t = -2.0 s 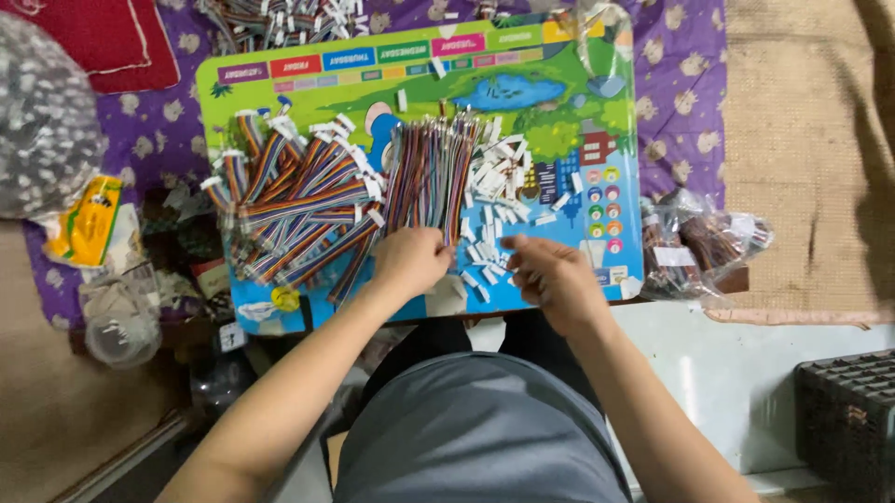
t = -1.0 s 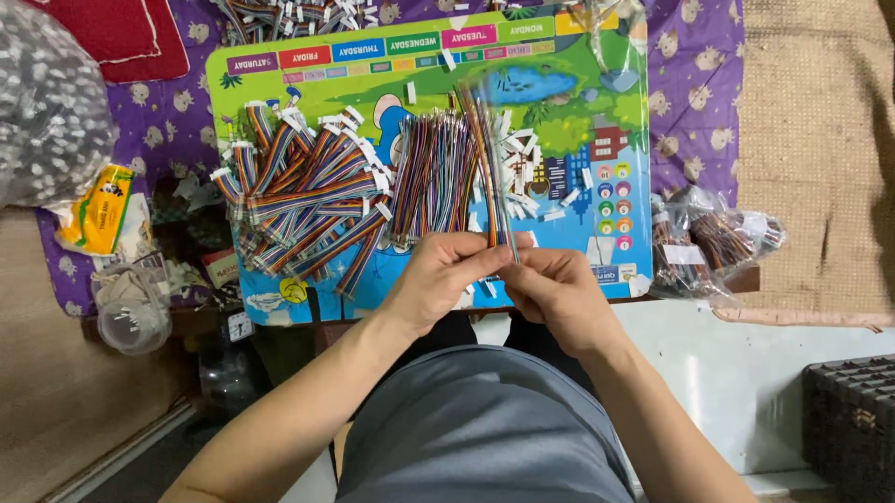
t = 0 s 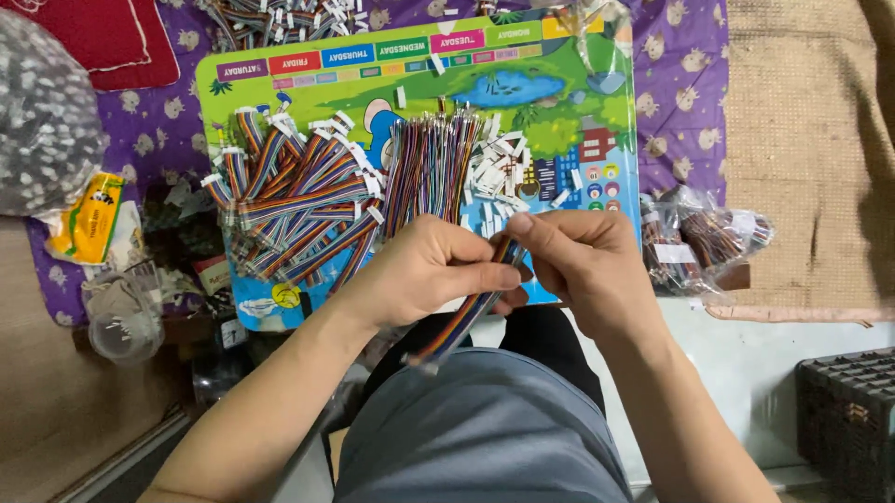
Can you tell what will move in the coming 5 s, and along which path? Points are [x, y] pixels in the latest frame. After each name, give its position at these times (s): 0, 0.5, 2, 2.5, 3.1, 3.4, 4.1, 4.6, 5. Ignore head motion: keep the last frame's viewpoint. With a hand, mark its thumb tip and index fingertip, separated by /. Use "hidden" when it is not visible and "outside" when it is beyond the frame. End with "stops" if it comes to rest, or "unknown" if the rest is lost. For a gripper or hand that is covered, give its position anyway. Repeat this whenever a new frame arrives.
rainbow ribbon cable: [468, 307] [442, 297] [425, 294] [420, 285] [422, 282] [424, 285] [423, 273] [419, 265] [432, 271]
left hand: [524, 283]/[511, 304] [516, 252]/[510, 269] [497, 294]/[493, 300] [487, 287]/[492, 294] [484, 290]/[495, 293] [485, 292]/[498, 294] [485, 281]/[494, 288] [483, 272]/[493, 277] [485, 263]/[496, 282]
right hand: [522, 218]/[535, 273] [511, 212]/[503, 241] [535, 273]/[517, 252] [521, 278]/[504, 255] [518, 275]/[507, 263] [524, 280]/[512, 267] [509, 271]/[509, 262] [506, 268]/[506, 260] [515, 263]/[513, 255]

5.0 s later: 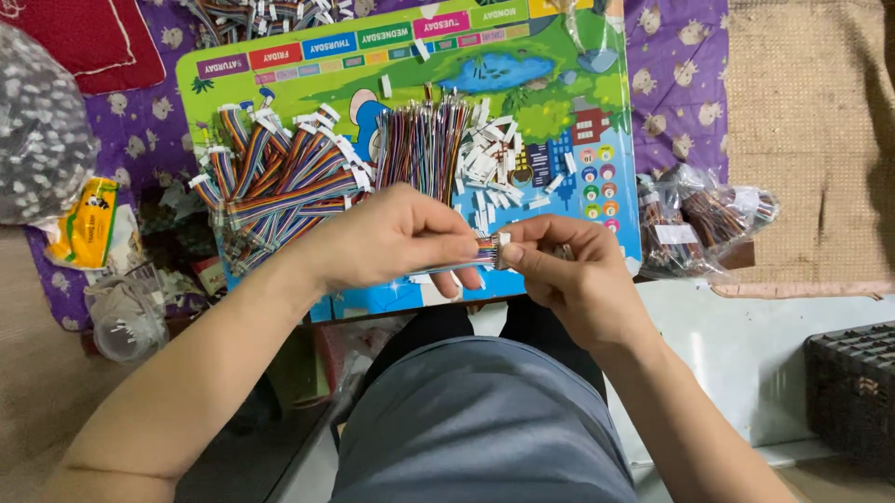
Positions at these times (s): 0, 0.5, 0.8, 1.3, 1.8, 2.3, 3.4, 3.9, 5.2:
rainbow ribbon cable: [420, 263] [413, 271] [422, 272] [424, 273] [427, 262] [423, 247] [417, 245] [441, 220] [420, 238]
white connector housing: [503, 247] [499, 254] [500, 256] [501, 261] [502, 250] [501, 246] [500, 240] [520, 229] [500, 238]
left hand: [472, 253]/[484, 273] [471, 249]/[484, 267] [472, 256]/[480, 270] [478, 254]/[485, 273] [472, 251]/[483, 277] [474, 244]/[471, 274] [482, 246]/[474, 267] [488, 249]/[476, 235] [480, 248]/[473, 258]
right hand: [506, 252]/[503, 243] [502, 259]/[500, 250] [503, 263]/[499, 254] [499, 267]/[500, 259] [497, 253]/[498, 245] [491, 251]/[491, 246] [497, 244]/[495, 235] [519, 230]/[519, 225] [502, 241]/[500, 235]

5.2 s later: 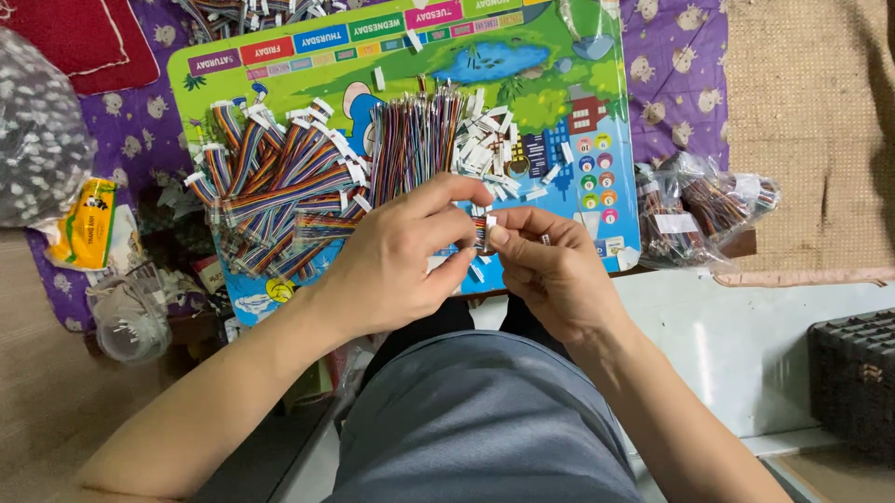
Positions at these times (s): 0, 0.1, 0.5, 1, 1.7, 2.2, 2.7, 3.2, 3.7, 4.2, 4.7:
rainbow ribbon cable: [392, 229] [388, 231] [262, 174] stops
white connector housing: [489, 231] [486, 230] [392, 174] [305, 122] stops
rainbow ribbon cable: hidden hidden hidden hidden [445, 166] [415, 184] [451, 279] [461, 303] [436, 301] [420, 277] [428, 294]
white connector housing: hidden hidden hidden hidden hidden hidden hidden hidden hidden [519, 219] [500, 243]
left hand: [472, 242]/[465, 252] [468, 249]/[460, 249] [320, 184]/[308, 159] [381, 200]/[377, 206] [453, 241]/[465, 257] [425, 181]/[448, 187] [490, 220]/[494, 242] [498, 255]/[481, 286] [502, 248]/[499, 271] [474, 229]/[478, 254] [482, 263]/[485, 275]
right hand: [495, 235]/[493, 228] [492, 235]/[488, 226] [521, 208]/[502, 209] [492, 226]/[475, 229] [448, 255]/[440, 265] [454, 273]/[456, 287] [507, 222]/[500, 249] [500, 234]/[483, 227] [503, 219]/[494, 217] [514, 230]/[496, 206] [504, 266]/[464, 231]

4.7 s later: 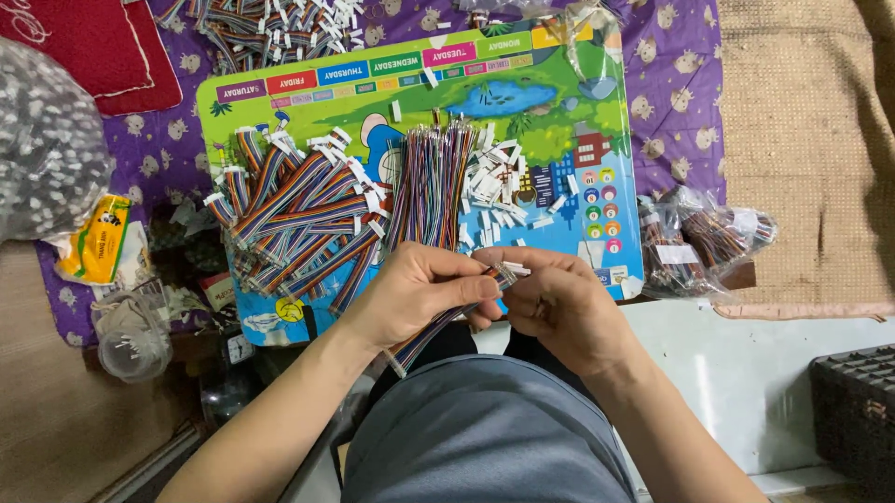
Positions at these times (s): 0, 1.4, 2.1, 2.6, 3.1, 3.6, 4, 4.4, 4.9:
rainbow ribbon cable: [445, 316] [424, 318] [420, 309] [414, 308] [416, 305] [417, 297] [428, 285] [422, 281] [406, 271]
white connector housing: [515, 268] [521, 292] [517, 290] [512, 286] [512, 291] [514, 272] [518, 277] [521, 275] [510, 272]
left hand: [498, 287]/[500, 299] [497, 316]/[505, 323] [492, 312]/[500, 319] [490, 309]/[494, 320] [485, 304]/[491, 318] [496, 287]/[504, 307] [492, 266]/[497, 288] stops
right hand: [518, 291]/[479, 256] [530, 304]/[519, 291] [528, 301]/[515, 286] [520, 295]/[512, 282] [517, 301]/[514, 290] [518, 279]/[517, 270] [520, 280]/[519, 273] [519, 283]/[521, 274] [507, 278]/[509, 272]

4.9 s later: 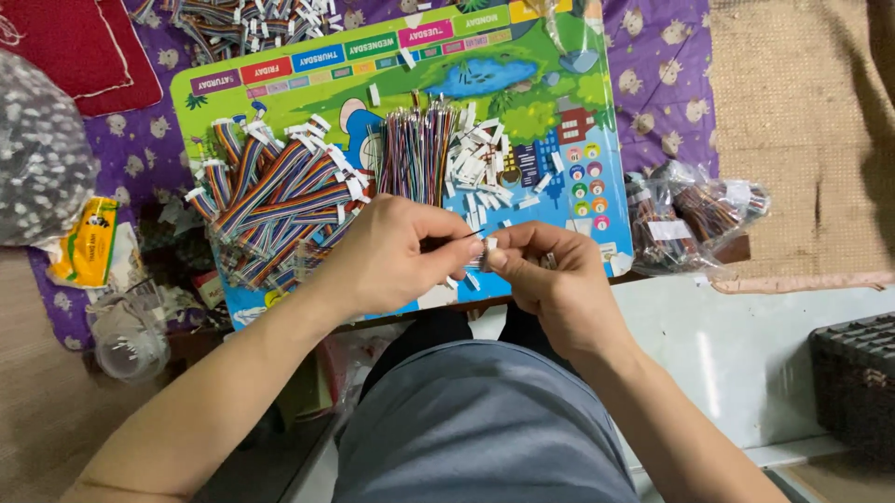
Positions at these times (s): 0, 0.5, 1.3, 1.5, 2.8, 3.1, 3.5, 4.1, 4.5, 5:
rainbow ribbon cable: [389, 254] [391, 254] [397, 248] [404, 250] [406, 257] [386, 257] [307, 205] stops
white connector housing: [491, 249] [495, 250] [497, 245] [507, 245] [506, 249] [480, 248] [431, 223] [362, 189] stops
rainbow ribbon cable: hidden hidden hidden hidden hidden hidden hidden [408, 219] [410, 198] [452, 217]
left hand: [473, 246]/[470, 264] [474, 247]/[468, 269] [465, 212]/[481, 226] [473, 217]/[478, 227] [482, 228]/[468, 232] [450, 219]/[447, 224] [393, 222]/[378, 209] [395, 257]/[394, 236] [417, 243]/[432, 239] [498, 243]/[500, 251]
right hand: [488, 255]/[490, 249] [488, 253]/[489, 247] [495, 248]/[490, 243] [506, 249]/[499, 240] [509, 248]/[509, 247] [490, 246]/[481, 239] [502, 218]/[489, 226] [421, 249]/[414, 257] [440, 278]/[438, 279] [496, 282]/[501, 286]

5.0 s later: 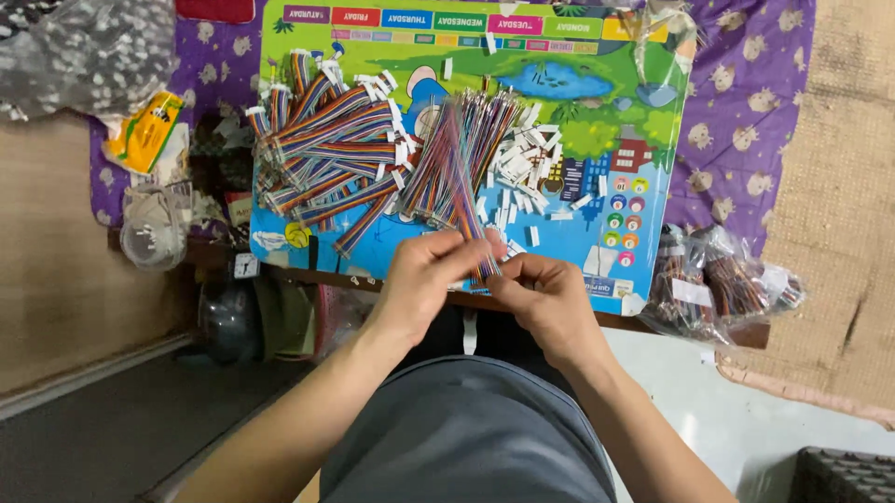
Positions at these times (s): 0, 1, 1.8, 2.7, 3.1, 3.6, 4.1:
rainbow ribbon cable: [466, 203] [454, 288] [449, 284] [417, 294] [402, 299] [384, 292] [377, 286]
left hand: [499, 237]/[498, 247] [492, 262]/[486, 277] [494, 237]/[493, 259] [457, 265]/[461, 279] [455, 278]/[457, 291] [447, 279]/[448, 294] [441, 280]/[444, 292]
right hand: [486, 281]/[490, 286] [494, 219]/[512, 263] [494, 208]/[490, 230] [471, 257]/[466, 249] [482, 264]/[471, 257] [483, 274]/[471, 259] [484, 276]/[472, 260]

